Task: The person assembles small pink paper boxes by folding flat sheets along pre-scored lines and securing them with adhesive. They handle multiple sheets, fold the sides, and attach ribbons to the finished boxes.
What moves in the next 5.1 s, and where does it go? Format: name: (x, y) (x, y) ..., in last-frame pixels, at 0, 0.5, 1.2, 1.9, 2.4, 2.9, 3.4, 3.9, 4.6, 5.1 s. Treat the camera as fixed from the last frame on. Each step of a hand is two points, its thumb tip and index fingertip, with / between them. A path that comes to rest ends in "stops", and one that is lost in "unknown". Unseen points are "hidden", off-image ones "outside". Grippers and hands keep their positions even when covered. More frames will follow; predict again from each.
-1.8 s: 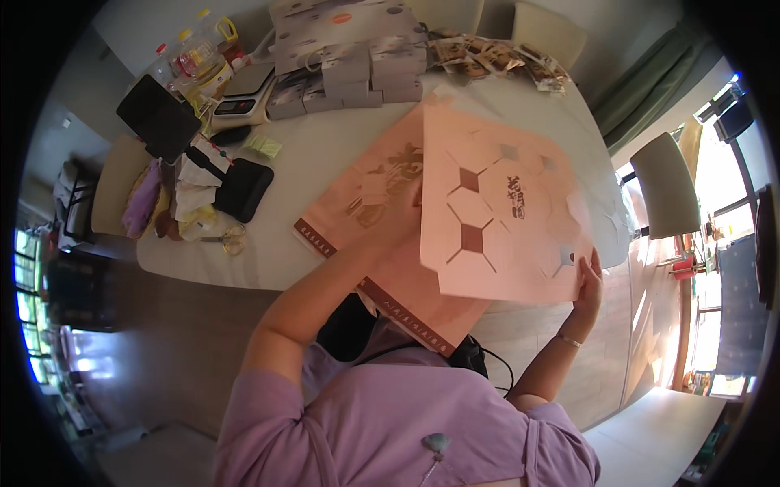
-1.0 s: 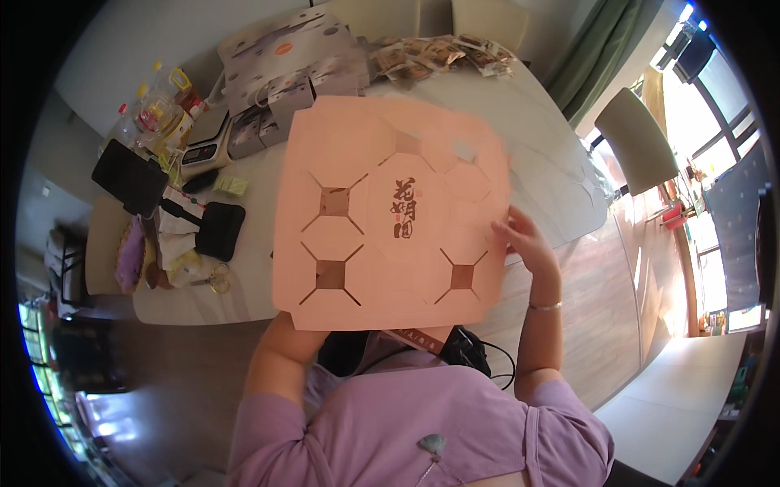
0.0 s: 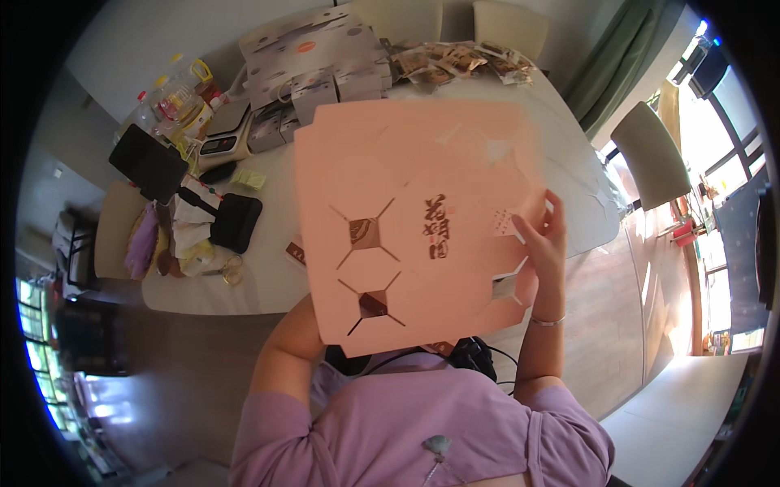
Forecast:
pink die-cut insert sheet: (431, 226) (458, 222) (515, 177) (560, 177) (574, 181) (562, 177) (568, 178) (543, 181) stops
pink printed paper gift bag: (391, 256) (391, 256) (391, 256) (411, 238) (383, 263) (401, 265) (344, 249) (349, 250) stops
stack of flat pink box blanks: hidden hidden hidden (404, 123) (436, 180) (444, 181) (436, 208) (446, 214) (440, 208) (440, 208)
star-shaped paper scrap, white side: hidden hidden hidden (404, 208) (368, 234) (387, 239) (333, 231) (341, 228) (363, 236) (363, 236)
star-shaped pink paper scrap: hidden hidden hidden (443, 257) (409, 284) (426, 295) (333, 291) (338, 288) (351, 296) (351, 296)
right hand: (515, 215)/(537, 190) (529, 213)/(553, 191) (599, 196)/(605, 187) (602, 226)/(610, 230) (608, 231)/(616, 238) (604, 229)/(610, 232) (608, 227)/(615, 229) (582, 233)/(588, 242) (475, 264)/(480, 266) (395, 287)/(399, 234)

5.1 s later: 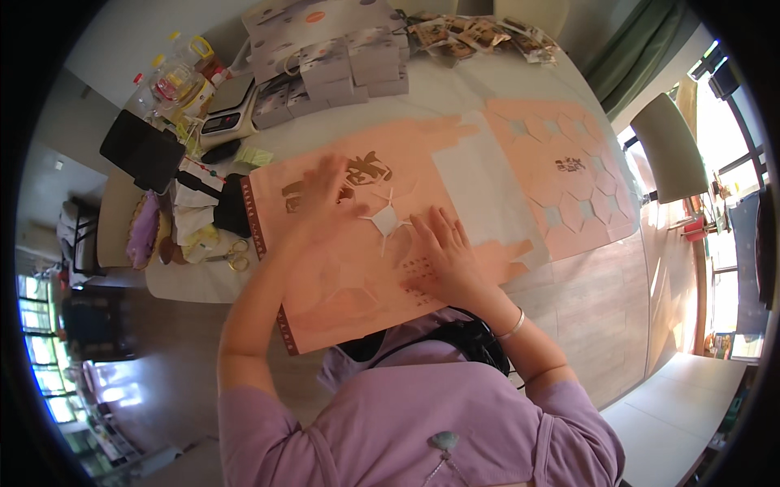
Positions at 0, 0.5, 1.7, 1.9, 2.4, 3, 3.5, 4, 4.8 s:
star-shaped paper scrap, white side: (385, 220) (385, 220) (385, 220) (383, 232) (413, 225) (397, 243) (383, 259) (382, 261) (363, 242)
star-shaped pink paper scrap: (371, 294) (371, 294) (371, 294) (371, 294) (371, 294) (371, 294) (371, 294) (377, 308) (357, 258)
left hand: (363, 208)/(342, 157) (350, 276)/(342, 201) (384, 267)/(367, 213) (380, 264)/(366, 212) (380, 263)/(372, 213) (377, 278)/(367, 231) (381, 273)/(373, 229) (388, 280)/(390, 230) (385, 242)/(381, 212)
right hand: (412, 274)/(418, 218) (402, 260)/(405, 205) (398, 233)/(387, 202) (401, 234)/(401, 211) (432, 207)/(433, 201) (392, 258)/(390, 237) (414, 272)/(411, 238) (408, 282)/(408, 259) (402, 236)/(399, 217)

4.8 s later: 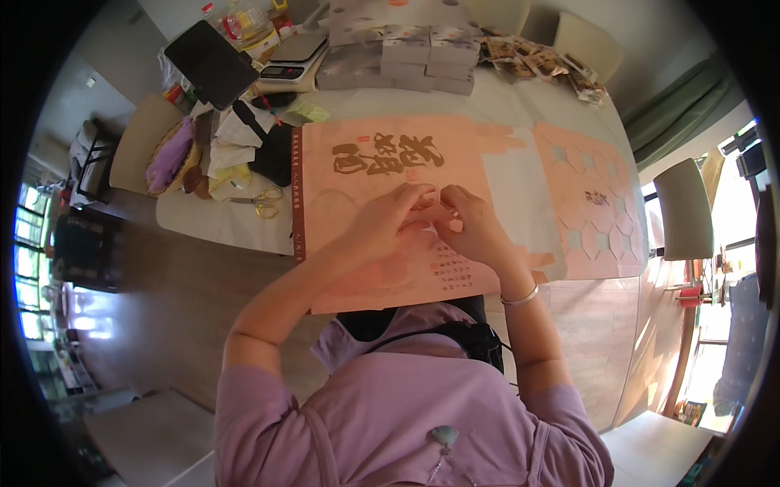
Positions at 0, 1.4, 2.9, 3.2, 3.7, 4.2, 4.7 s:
pink printed paper gift bag: (392, 213) (392, 213) (450, 159) (440, 153) (478, 105) (492, 22) (550, 105)
star-shaped paper scrap, white side: (427, 207) (189, 216) stops
star-shaped pink paper scrap: (425, 217) (189, 220) (189, 213) stops
left hand: (424, 223)/(428, 193) (214, 223)/(216, 230) (347, 160)/(356, 155) (314, 127)/(326, 105) (414, 7)/outside outside (477, 135)/(439, 80)
right hand: (441, 221)/(443, 203) (447, 302)/(439, 267) (577, 195)/(571, 180) (569, 200)/(557, 188) (582, 187)/(569, 178) (580, 169)/(569, 154) (617, 197)/(621, 183)

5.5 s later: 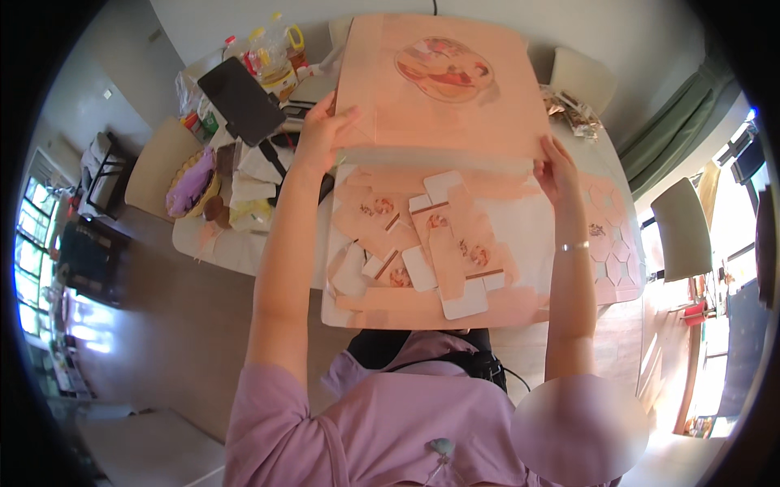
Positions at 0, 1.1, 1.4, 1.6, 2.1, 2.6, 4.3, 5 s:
pink printed paper gift bag: (439, 83) (461, 140) (492, 222) (487, 236) (501, 246) stops
pink ribbon handle with black tips: (346, 268) (292, 262) (296, 292) (369, 269) (511, 321) (568, 349) (579, 271) (575, 273)
left hand: (358, 109)/(358, 90) (261, 212)/(256, 207) (244, 270)/(232, 271) (375, 264)/(362, 259) (513, 326)/(514, 317) (488, 358)/(485, 357) (573, 282)/(572, 272) (552, 263)/(553, 262)
right hand: (547, 137)/(538, 134) (578, 197)/(567, 181) (590, 299)/(584, 284) (565, 312)/(557, 305) (527, 336)/(533, 305) (636, 365)/(652, 351) (609, 251)/(603, 262) (609, 261)/(603, 265)

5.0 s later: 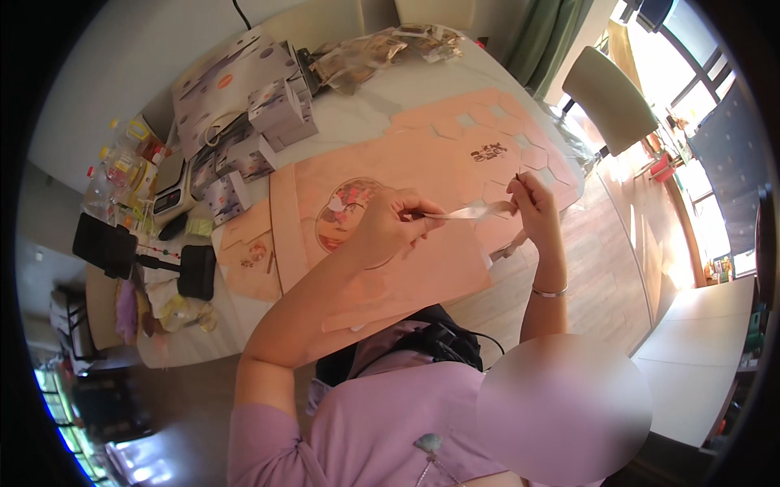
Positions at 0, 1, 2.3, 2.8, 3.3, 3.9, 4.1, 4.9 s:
pink printed paper gift bag: (372, 229) (372, 229) (372, 229) (372, 229) (372, 229) (353, 252) stops
pink ribbon handle with black tips: (481, 212) (500, 239) (462, 295) (457, 281) (455, 292) (451, 297) (461, 287) (457, 302)
left hand: (436, 223)/(439, 221) (455, 211)/(465, 205) (451, 296)/(425, 288) (453, 283)/(455, 273) (444, 293)/(449, 285) (443, 292)/(440, 282) (455, 300)/(446, 281) (459, 306)/(436, 297)
right hand: (516, 181)/(511, 188) (496, 206)/(493, 206) (463, 272)/(460, 273) (458, 283)/(450, 262) (449, 296)/(450, 282) (452, 289)/(452, 288) (462, 269)/(460, 271) (452, 304)/(459, 301)

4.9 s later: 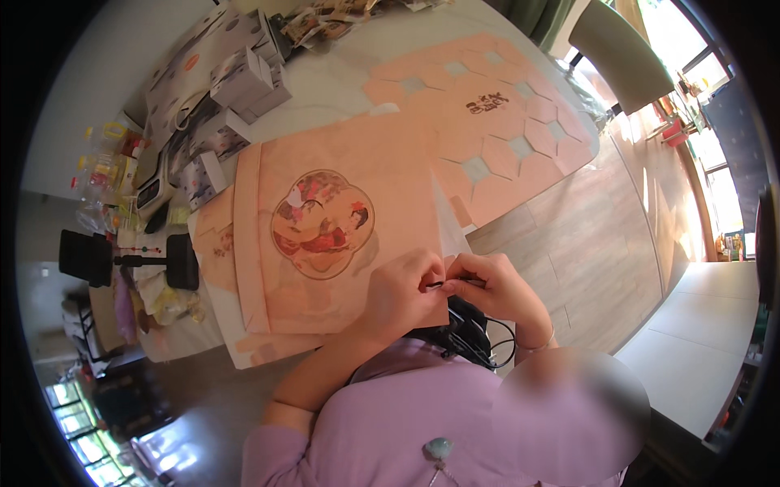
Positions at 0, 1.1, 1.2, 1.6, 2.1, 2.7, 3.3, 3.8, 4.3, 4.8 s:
pink printed paper gift bag: (333, 229) (327, 227) (326, 229) (307, 233) (304, 237) (303, 238) (300, 236) (304, 239) (298, 235) (296, 239)
pink ribbon handle with black tips: (453, 280) (449, 265) (449, 267) (449, 248) (442, 248) (438, 249) (440, 252) (441, 254) (448, 248) (450, 250)
left hand: (457, 284)/(429, 275) (433, 285)/(420, 268) (424, 290)/(415, 270) (369, 308)/(364, 267) (349, 300)/(353, 264) (347, 300)/(354, 266) (356, 307)/(363, 272) (350, 306)/(359, 275) (363, 274)/(364, 269) (354, 293)/(360, 281)
right hand: (448, 283)/(456, 279) (451, 249)/(445, 241) (452, 247)/(448, 238) (396, 281)/(393, 274) (383, 286)/(379, 281) (380, 287)/(376, 284) (383, 286)/(378, 281) (375, 287)/(369, 281) (383, 286)/(376, 276) (383, 293)/(378, 282)

